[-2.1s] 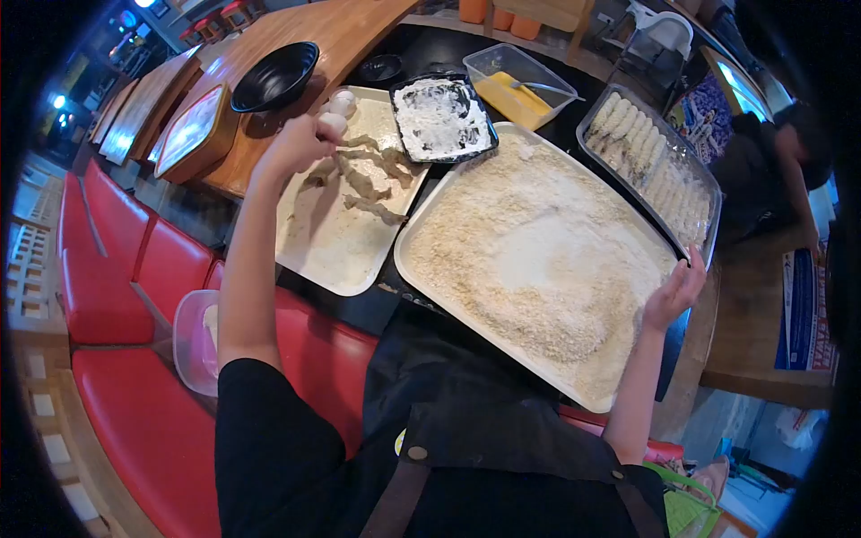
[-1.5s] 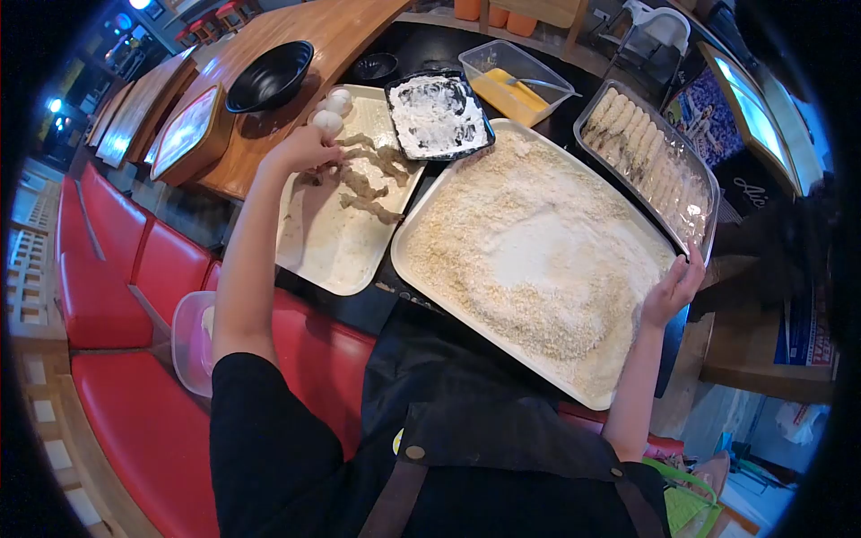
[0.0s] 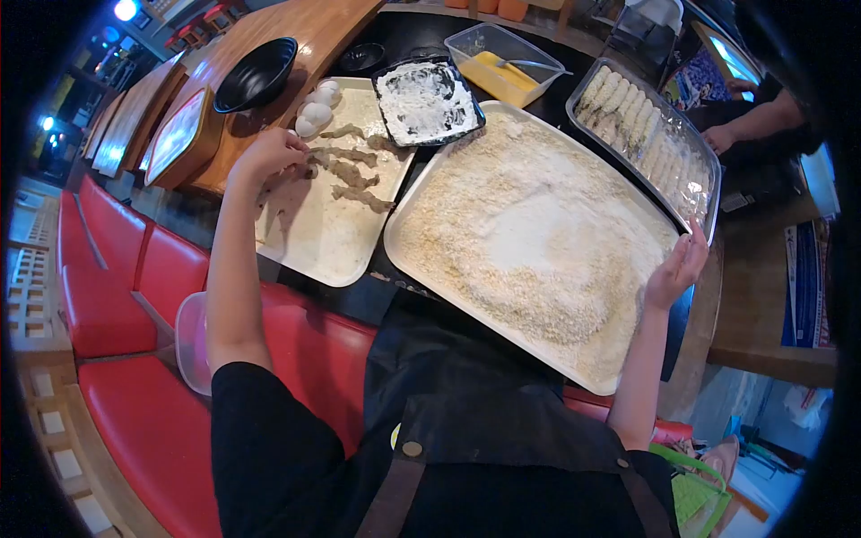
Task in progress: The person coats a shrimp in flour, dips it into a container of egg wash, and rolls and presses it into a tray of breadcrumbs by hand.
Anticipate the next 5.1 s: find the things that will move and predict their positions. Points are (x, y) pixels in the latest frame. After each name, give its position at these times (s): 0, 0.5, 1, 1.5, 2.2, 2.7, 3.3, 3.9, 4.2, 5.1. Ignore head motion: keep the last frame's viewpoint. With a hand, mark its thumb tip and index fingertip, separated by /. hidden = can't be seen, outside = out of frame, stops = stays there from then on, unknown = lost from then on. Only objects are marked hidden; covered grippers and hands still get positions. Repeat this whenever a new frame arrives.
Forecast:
raw peeled shrimp: (348, 174) (347, 172) (347, 173) (345, 168) (399, 92) (411, 114) (413, 105) (404, 103) (409, 84) (417, 101)
raw peeled shrimp: (347, 155) (348, 155) (348, 154) (355, 151) (407, 86) (418, 109) (420, 102) (414, 100) (421, 81) (428, 97)
left hand: (302, 161)/(303, 157) (318, 156)/(310, 155) (316, 144)/(311, 143) (308, 124)/(308, 115) (381, 110)/(390, 106) (402, 90)/(409, 82) (404, 58)/(407, 55) (399, 70)/(396, 65) (402, 34)/(399, 27) (407, 57)/(405, 50)

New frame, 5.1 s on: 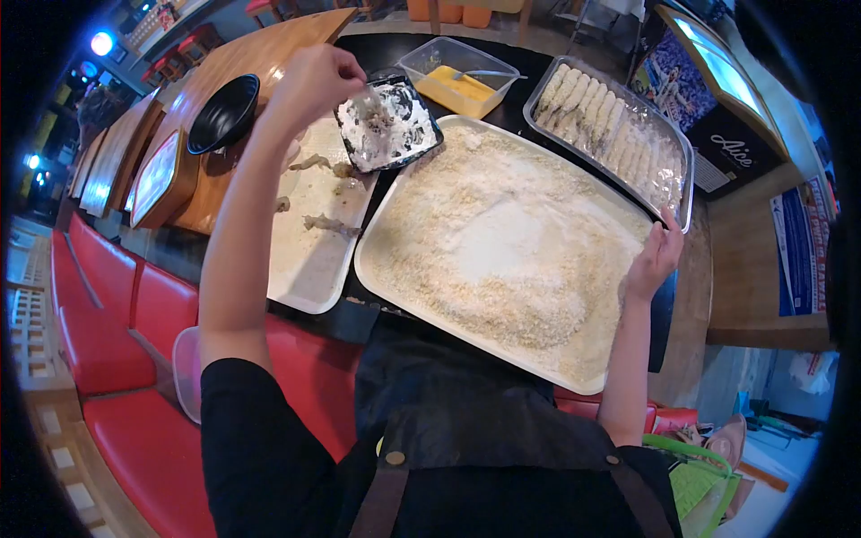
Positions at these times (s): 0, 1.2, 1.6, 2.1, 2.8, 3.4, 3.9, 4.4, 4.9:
raw peeled shrimp: (373, 126) (366, 133) (369, 129) (365, 72) (391, 120) (384, 141) (383, 130) (414, 41) (452, 62)
raw peeled shrimp: (381, 122) (371, 129) (374, 123) (377, 72) (393, 115) (390, 137) (390, 126) (424, 42) (458, 63)
left hand: (357, 86)/(355, 79) (360, 125)/(363, 119) (354, 133)/(358, 125) (354, 31)/(354, 24) (357, 106)/(357, 100) (380, 127)/(380, 119) (374, 102)/(375, 96) outside (465, 92)/(463, 86)

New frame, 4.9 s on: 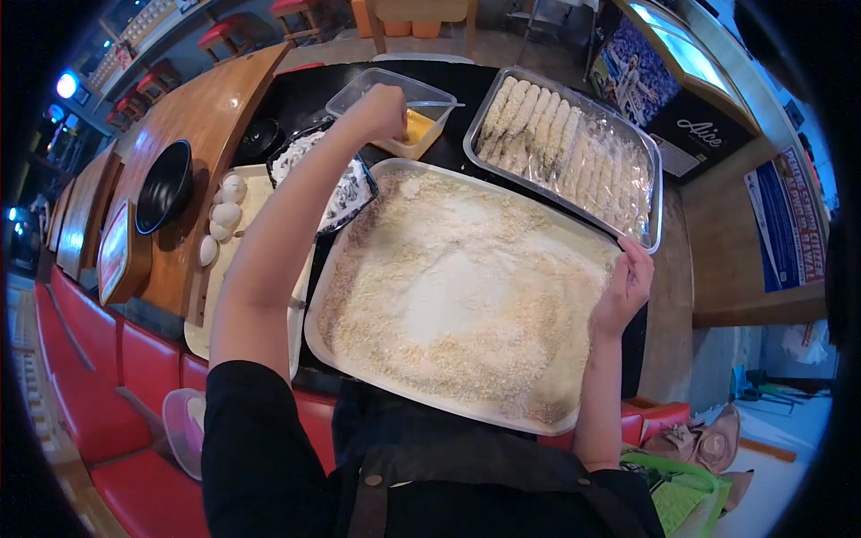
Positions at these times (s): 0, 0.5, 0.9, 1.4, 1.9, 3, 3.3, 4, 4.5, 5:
raw peeled shrimp: (373, 107) (413, 123) (387, 126) (368, 99) hidden (377, 101) (382, 106) (393, 118) (390, 115) (376, 115)
raw peeled shrimp: (380, 107) (417, 122) (389, 122) (372, 99) hidden (383, 99) (387, 104) (398, 118) (394, 114) (380, 114)
left hand: (400, 130)/(397, 123) (406, 97)/(404, 99) (372, 111)/(368, 103) (377, 68)/(373, 60) (403, 140)/(400, 133) (375, 61)/(367, 50) (394, 124)/(389, 110) (394, 82)/(392, 77) (388, 79)/(384, 72) (369, 84)/(366, 78)
right hand: (622, 255)/(621, 241) (623, 255)/(621, 240) (621, 256)/(620, 241) (619, 255)/(618, 240) (621, 254)/(619, 240) (615, 252)/(613, 240) (543, 287)/(535, 268) (433, 271)/(432, 222) (426, 191)/(425, 186) (315, 256)/(295, 244)

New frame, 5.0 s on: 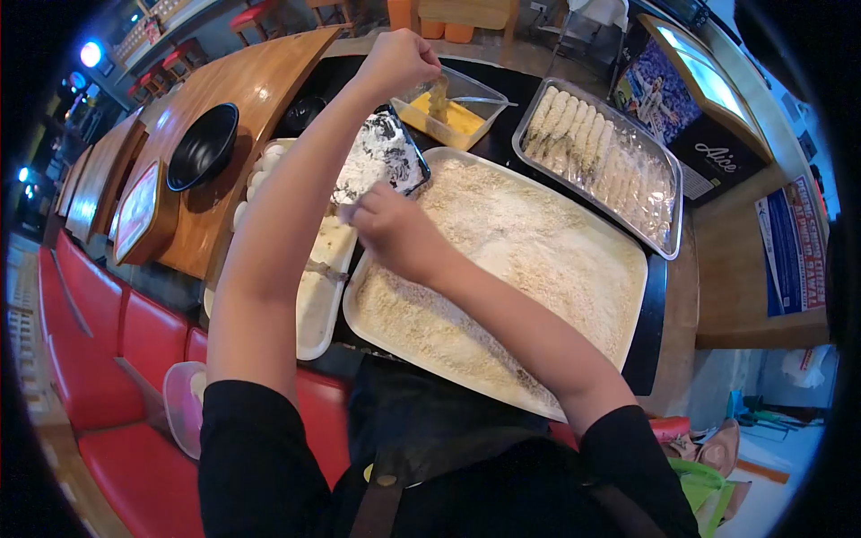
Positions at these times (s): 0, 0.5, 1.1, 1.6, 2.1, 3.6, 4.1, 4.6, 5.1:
raw peeled shrimp: (437, 102) (446, 108) (446, 105) (450, 108) (471, 91) (460, 120) (453, 70) (451, 98) (488, 194)
raw peeled shrimp: (441, 102) (451, 108) (450, 106) (454, 108) (477, 92) (464, 119) (457, 71) (456, 97) (495, 192)
left hand: (435, 72)/(432, 67) (448, 79)/(444, 74) (445, 82)/(439, 76) (450, 81)/(445, 76) (465, 47)/(455, 42) (458, 111)/(452, 99) (449, 27)/(440, 13) (452, 53)/(441, 45) unknown
right hand: (368, 226)/(350, 211) (451, 191)/(450, 169) (435, 221)/(432, 210) (377, 346)/(374, 287) (504, 316)/(521, 263) (512, 322)/(536, 272) (474, 309)/(491, 258) (559, 299)/(573, 261) unknown

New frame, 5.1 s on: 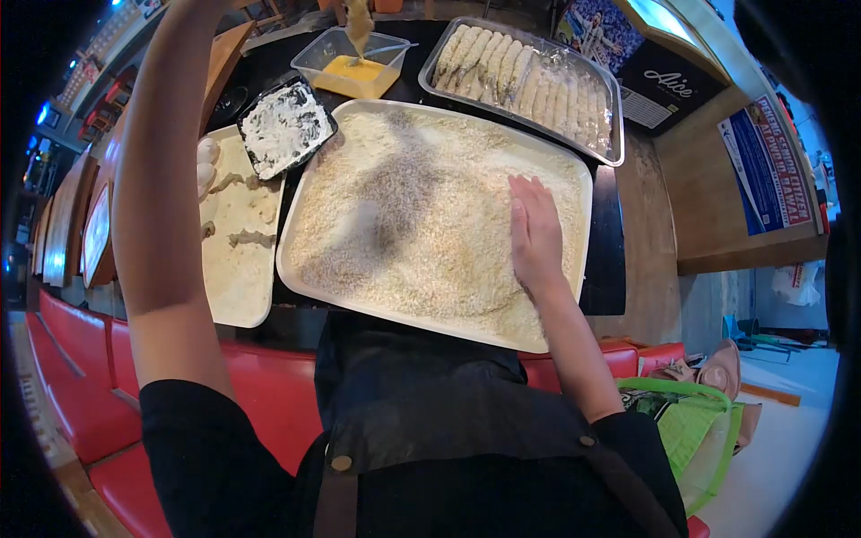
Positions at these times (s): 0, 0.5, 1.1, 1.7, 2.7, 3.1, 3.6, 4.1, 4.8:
raw peeled shrimp: (395, 131) (448, 229) (451, 230) (445, 218) hidden hidden (422, 207) (395, 138) (455, 188)
raw peeled shrimp: (398, 125) (454, 225) (454, 225) hidden hidden hidden (428, 205) (401, 133) (471, 182)

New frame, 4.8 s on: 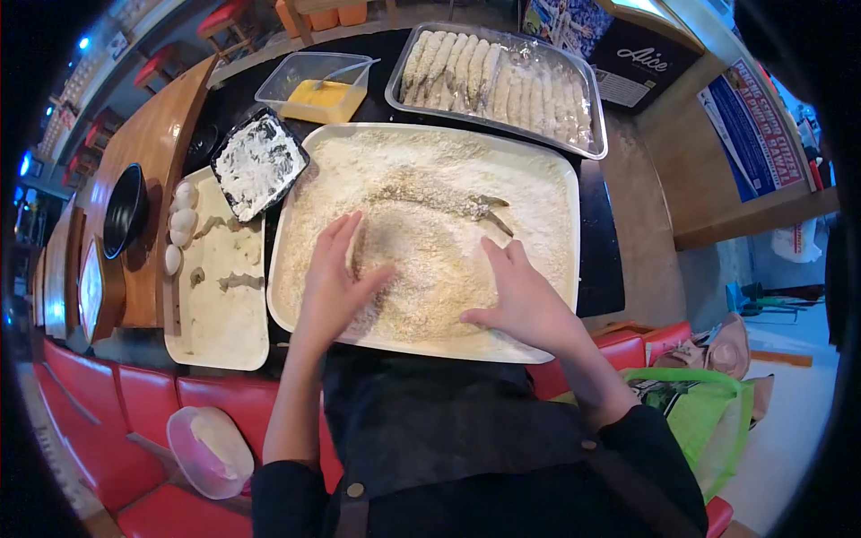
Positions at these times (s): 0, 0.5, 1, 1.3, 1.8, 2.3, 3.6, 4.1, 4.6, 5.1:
raw peeled shrimp: (437, 206) (437, 206) (443, 212) (445, 221) (427, 244) (429, 253) (424, 259) (418, 259) (427, 252) (440, 252)
left hand: (390, 270)/(364, 214) (415, 273)/(421, 227) (404, 208)/(409, 176) (408, 239)/(413, 207) (385, 263)/(400, 226) (409, 262)/(417, 240) (390, 273)/(399, 251) (397, 269)/(407, 249) (396, 253)/(406, 234) (426, 261)/(429, 246)
right hand: (470, 316)/(491, 242) (445, 258)/(436, 232) (480, 222)/(478, 202) (479, 235)/(480, 217) (462, 268)/(461, 235) (438, 263)/(433, 243) (447, 276)/(441, 252) (426, 271)/(421, 256) (442, 267)/(441, 244) (452, 264)/(454, 249)

